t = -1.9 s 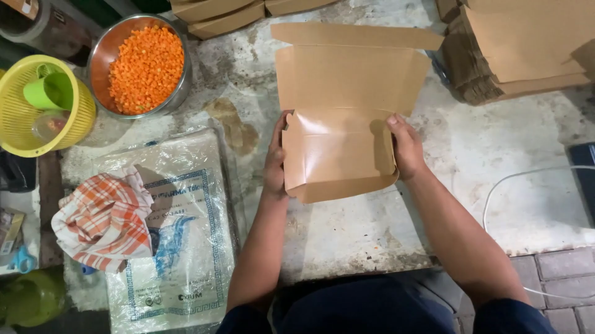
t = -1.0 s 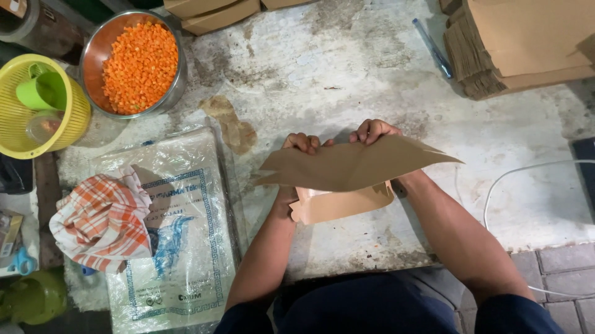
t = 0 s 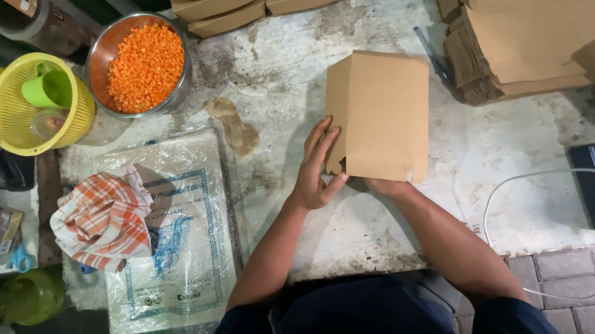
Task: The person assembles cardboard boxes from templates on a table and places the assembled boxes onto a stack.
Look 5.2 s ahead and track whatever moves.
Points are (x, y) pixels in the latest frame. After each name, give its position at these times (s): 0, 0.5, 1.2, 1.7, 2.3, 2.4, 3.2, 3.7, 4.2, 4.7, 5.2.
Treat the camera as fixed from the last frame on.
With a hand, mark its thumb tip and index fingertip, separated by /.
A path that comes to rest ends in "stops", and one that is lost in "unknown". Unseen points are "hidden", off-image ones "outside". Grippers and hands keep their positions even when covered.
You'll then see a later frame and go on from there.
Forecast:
brown cardboard food box: (377, 116) (366, 109) (344, 106) (356, 101) (358, 107) (350, 106) (362, 107) (363, 103) (363, 104) (374, 108) (373, 108)
left hand: (348, 170)/(336, 126) (349, 170)/(348, 162) (319, 152)/(317, 153) (329, 147)/(321, 139) (328, 151)/(323, 132) (324, 147)/(315, 130) (330, 151)/(326, 139) (335, 148)/(326, 135) (338, 147)/(330, 134) (333, 146)/(336, 140) (337, 146)/(335, 142)
right hand: (344, 168)/(345, 165) (350, 165)/(348, 158) (351, 152)/(346, 144) (347, 149)/(344, 149) (346, 149)/(343, 155) (346, 149)/(344, 156) (347, 145)/(346, 152) (347, 145)/(340, 147) (349, 158)/(350, 161) (344, 154)/(350, 152) (339, 157)/(349, 161)

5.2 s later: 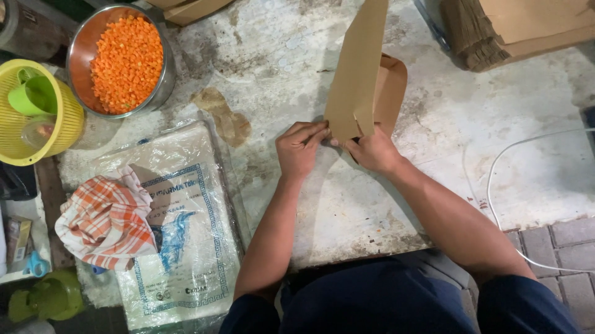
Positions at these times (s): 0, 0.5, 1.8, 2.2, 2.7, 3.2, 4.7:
brown cardboard food box: (364, 83) (336, 78) (286, 110) (285, 112) (286, 113) (284, 111) (282, 118)
left hand: (329, 127)/(326, 123) (298, 135)/(296, 119) (335, 135)/(336, 135) (337, 137)/(339, 136) (334, 138)/(336, 140) (342, 141)/(340, 138) (340, 142)/(335, 133)
right hand: (332, 139)/(343, 142) (389, 106)/(374, 101) (344, 132)/(339, 128) (345, 131)/(342, 133) (343, 131)/(352, 106) (343, 138)/(358, 122) (340, 133)/(349, 131)

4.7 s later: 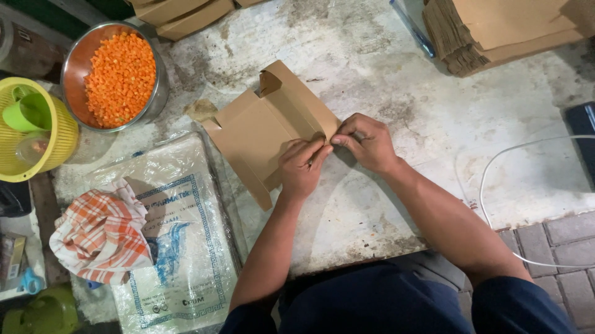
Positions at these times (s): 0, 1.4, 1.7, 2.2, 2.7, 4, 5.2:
brown cardboard food box: (274, 125) (261, 142) (276, 155) (270, 143) (269, 143) (337, 116) (339, 141)
left hand: (331, 147)/(326, 139) (311, 142)/(310, 132) (315, 158)/(302, 141) (308, 151)/(308, 159) (315, 141)/(310, 139) (281, 147)/(239, 121) (269, 134)/(267, 116)
right hand: (331, 139)/(340, 137) (332, 167)/(345, 132) (327, 179)/(337, 161) (327, 164)/(334, 145) (325, 155)/(325, 140) (382, 104)/(344, 114) (368, 85)/(337, 97)

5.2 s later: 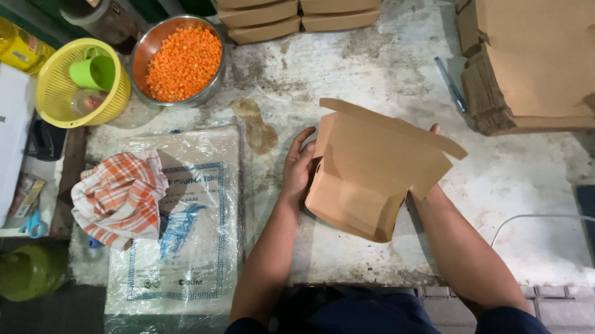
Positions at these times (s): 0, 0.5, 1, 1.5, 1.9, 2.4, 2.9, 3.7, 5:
brown cardboard food box: (372, 169) (357, 183) (345, 175) (355, 169) (320, 166) (309, 155) (310, 160) (307, 162) (308, 165)
left hand: (312, 147)/(311, 131) (321, 149)/(324, 156) (305, 145)/(305, 166) (308, 146)/(290, 128) (405, 168)/(376, 162) (355, 166)/(349, 165) (361, 168)/(358, 166) (361, 169)/(357, 167) (349, 179)/(351, 181)
right hand: (411, 125)/(379, 129) (416, 124)/(388, 128) (388, 141)/(378, 146) (399, 149)/(422, 139) (390, 184)/(391, 168) (368, 163)/(371, 161) (362, 168)/(366, 164) (360, 170)/(364, 168) (362, 175)/(359, 172)

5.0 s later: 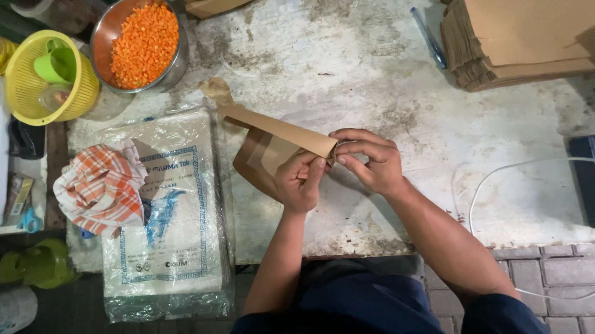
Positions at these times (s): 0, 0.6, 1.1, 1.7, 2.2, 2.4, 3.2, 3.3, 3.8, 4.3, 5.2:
brown cardboard food box: (279, 148) (279, 148) (307, 157) (334, 173) (334, 175) (320, 143) (350, 100) (358, 104) (368, 110) (369, 116) (356, 119)
left hand: (324, 159)/(327, 161) (322, 155)/(332, 168) (287, 154)/(277, 153) (291, 162)/(297, 159) (280, 154)/(286, 173) (276, 164)/(286, 168) (327, 158)/(326, 155) (326, 158)/(325, 156) (329, 156)/(325, 153) (328, 156)/(327, 153) (320, 152)/(307, 140)
right hand: (337, 154)/(334, 151) (329, 159)/(339, 148) (360, 133)/(359, 125) (380, 123)/(368, 118) (378, 128)/(371, 128) (376, 133)/(386, 124) (330, 150)/(339, 144) (337, 151)/(345, 147) (340, 153)/(350, 150) (337, 154)/(343, 150) (324, 169)/(318, 147)

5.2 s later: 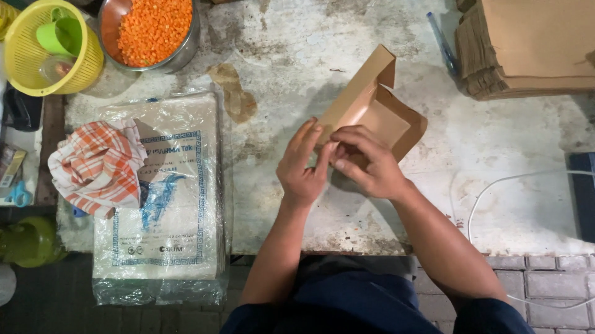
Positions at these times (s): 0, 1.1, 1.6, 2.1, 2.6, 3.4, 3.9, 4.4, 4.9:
brown cardboard food box: (372, 111) (337, 103) (336, 106) (337, 96) (333, 96) (326, 94) (347, 95) (362, 110) outside
left hand: (332, 142)/(321, 129) (317, 143)/(302, 122) (317, 146)/(301, 125) (333, 147)/(319, 128) (333, 148)/(322, 132) (332, 141)/(325, 132) (334, 139)/(318, 129) (339, 144)/(344, 109) outside
right hand: (335, 160)/(331, 137) (334, 169)/(344, 110) (344, 156)/(343, 120) (342, 140)/(338, 113) (341, 140)/(336, 116) (349, 150)/(351, 101) (355, 137)/(368, 108) (368, 121)/(410, 84) (336, 140)/(342, 111)

